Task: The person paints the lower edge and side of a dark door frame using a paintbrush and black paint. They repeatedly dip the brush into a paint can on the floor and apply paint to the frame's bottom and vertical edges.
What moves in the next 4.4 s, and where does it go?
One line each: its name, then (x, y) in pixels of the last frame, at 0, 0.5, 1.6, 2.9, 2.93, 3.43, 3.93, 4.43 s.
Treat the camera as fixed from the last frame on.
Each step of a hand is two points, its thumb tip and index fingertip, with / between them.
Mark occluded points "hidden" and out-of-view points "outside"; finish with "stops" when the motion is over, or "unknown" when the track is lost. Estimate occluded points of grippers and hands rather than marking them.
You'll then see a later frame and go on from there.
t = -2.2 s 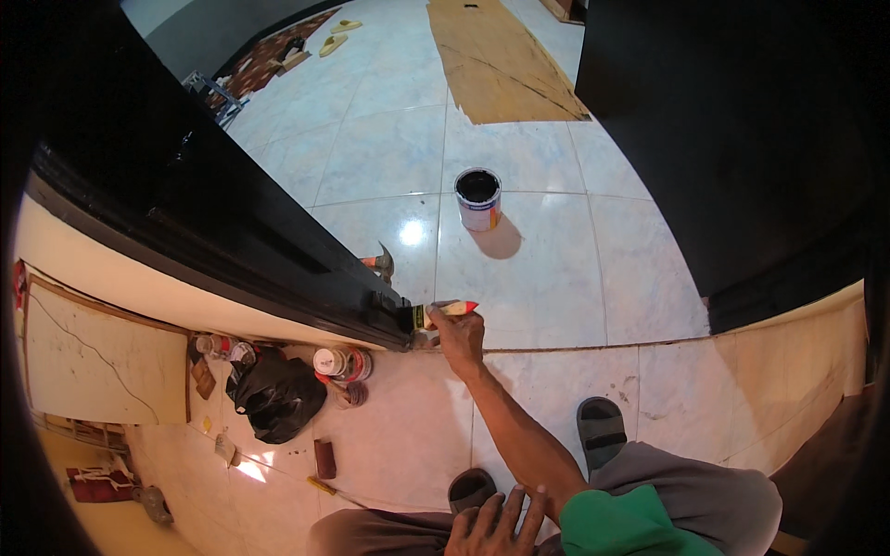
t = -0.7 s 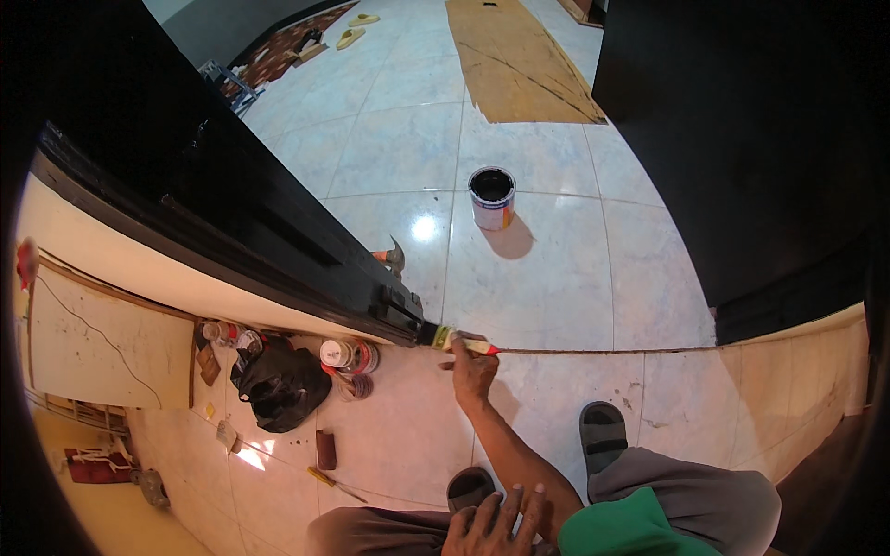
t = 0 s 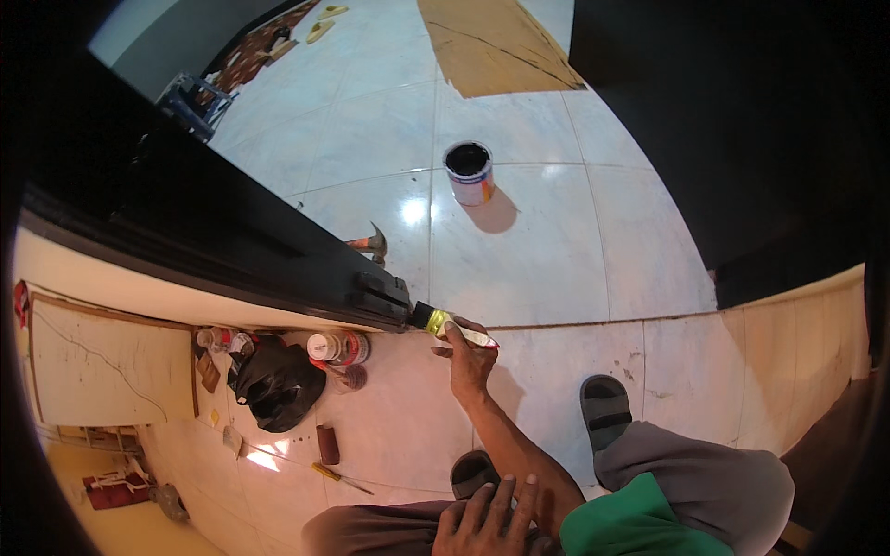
paintbrush with red-tipped wooden handle: (453, 328) (447, 326) (448, 335) (437, 350) (434, 348) (425, 357) (447, 338) (438, 299)
right hand: (449, 326)/(452, 319) (440, 325)/(443, 319) (448, 331)/(447, 328) (433, 349)/(434, 341) (429, 349)/(430, 339) (420, 353)/(420, 348) (440, 333)/(442, 327) (432, 299)/(428, 300)

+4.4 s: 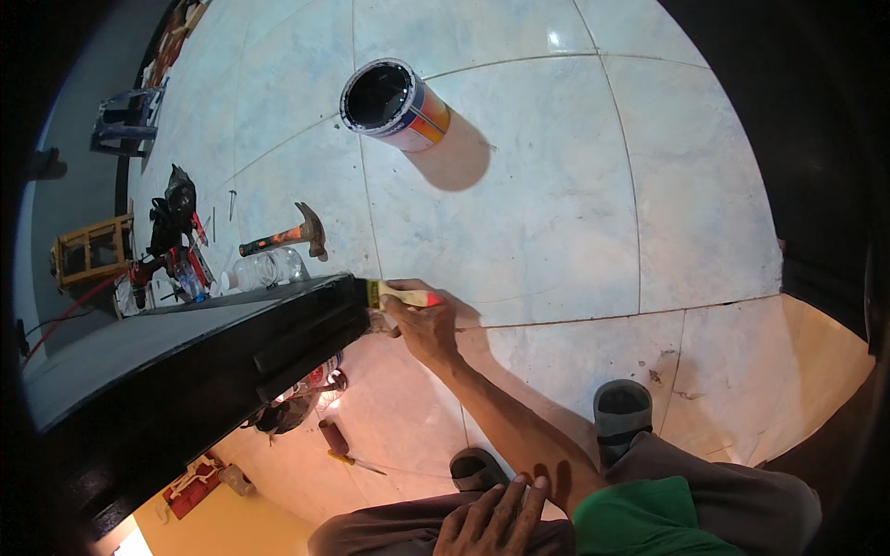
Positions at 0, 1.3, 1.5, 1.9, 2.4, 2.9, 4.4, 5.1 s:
paintbrush with red-tipped wooden handle: (398, 295) (406, 345) (405, 357) (403, 352) (404, 355) (396, 359) (380, 333) (375, 342)
left hand: (551, 547)/(542, 479) (562, 538)/(551, 460) (562, 539)/(551, 462) (560, 539)/(550, 465) (557, 545)/(544, 472) (551, 549)/(540, 479) outside/(496, 519) outside/(496, 514)
right hand: (387, 301)/(387, 296) (399, 343)/(397, 335) (397, 351)/(396, 343) (397, 348)/(396, 341) (395, 352)/(394, 346) (390, 355)/(389, 344) (375, 346)/(371, 334) (367, 359)/(363, 343)

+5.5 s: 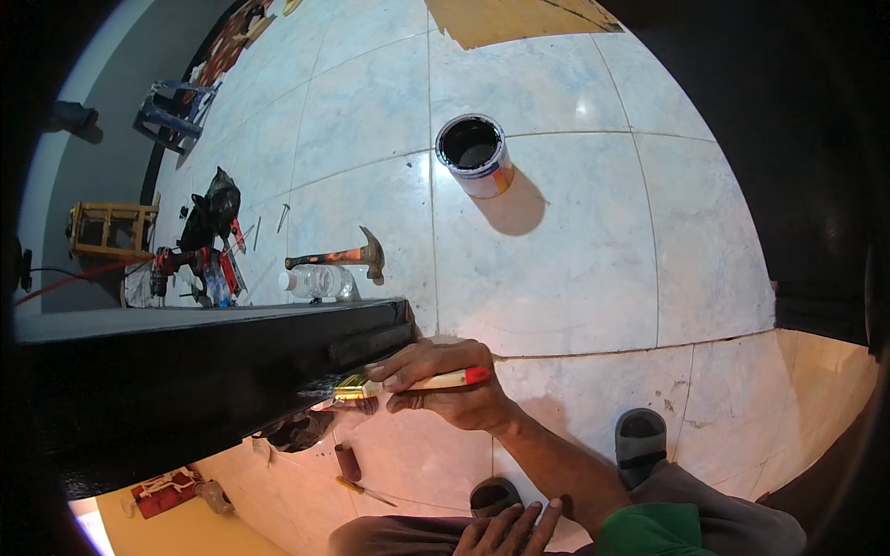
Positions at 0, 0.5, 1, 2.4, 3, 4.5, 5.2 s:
paintbrush with red-tipped wooden handle: (400, 384) (422, 352) (483, 341) (437, 351) (434, 340) (362, 357) (373, 407)
left hand: outside/(555, 497) (541, 555)/(541, 497) outside/(543, 510) (592, 553)/(579, 499) (584, 554)/(571, 499) outside outside
right hand: (395, 411)/(393, 392) (489, 358)/(486, 344) (483, 356)/(476, 336) (432, 361)/(427, 351) (419, 352)/(426, 328) (339, 367)/(355, 353) (353, 411)/(367, 394)

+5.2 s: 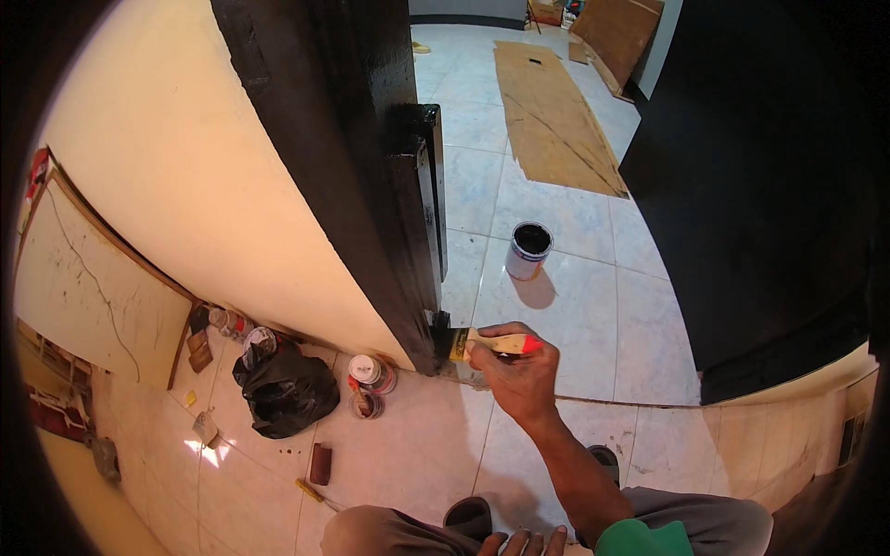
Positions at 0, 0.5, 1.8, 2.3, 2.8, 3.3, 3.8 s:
paintbrush with red-tipped wooden handle: (487, 345) (496, 311) (508, 319) (485, 328) (484, 321) (460, 323) (494, 309)
left hand: outside/(559, 531) outside/(567, 533) outside/(535, 526) (513, 537)/(485, 497) (491, 514)/(451, 501) (478, 511)/(449, 507) (487, 511)/(459, 509)
right hand: (473, 344)/(481, 338) (489, 307)/(494, 308) (502, 308)/(501, 309) (481, 322)/(477, 316) (469, 327)/(478, 314) (454, 315)/(450, 315) (484, 302)/(485, 303)

